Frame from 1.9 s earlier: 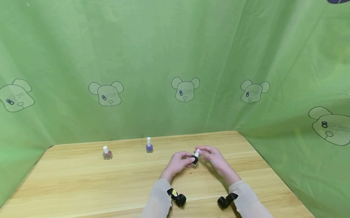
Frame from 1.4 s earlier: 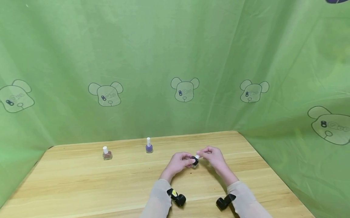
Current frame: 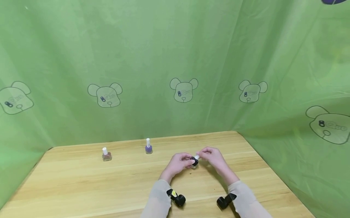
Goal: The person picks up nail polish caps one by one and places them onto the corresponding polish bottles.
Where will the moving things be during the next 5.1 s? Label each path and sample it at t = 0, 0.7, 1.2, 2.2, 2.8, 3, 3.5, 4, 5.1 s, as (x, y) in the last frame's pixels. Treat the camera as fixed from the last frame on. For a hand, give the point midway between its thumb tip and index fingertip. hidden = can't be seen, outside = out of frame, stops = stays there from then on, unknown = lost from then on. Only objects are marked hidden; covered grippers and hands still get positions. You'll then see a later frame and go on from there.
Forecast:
black nail polish bottle: (195, 162) (194, 162) (194, 162) (194, 162) (195, 163) (194, 161) (191, 156) (189, 151) (188, 147)
white nail polish cap: (197, 156) (197, 155) (197, 155) (197, 156) (197, 157) (197, 155) (193, 151) (191, 146) (191, 142)
left hand: (203, 159) (202, 158) (202, 159) (202, 159) (202, 159) (202, 158) (199, 155) (197, 150) (197, 145)
right hand: (206, 152) (205, 153) (205, 152) (206, 153) (206, 153) (206, 152) (210, 147) (216, 144) (226, 140)

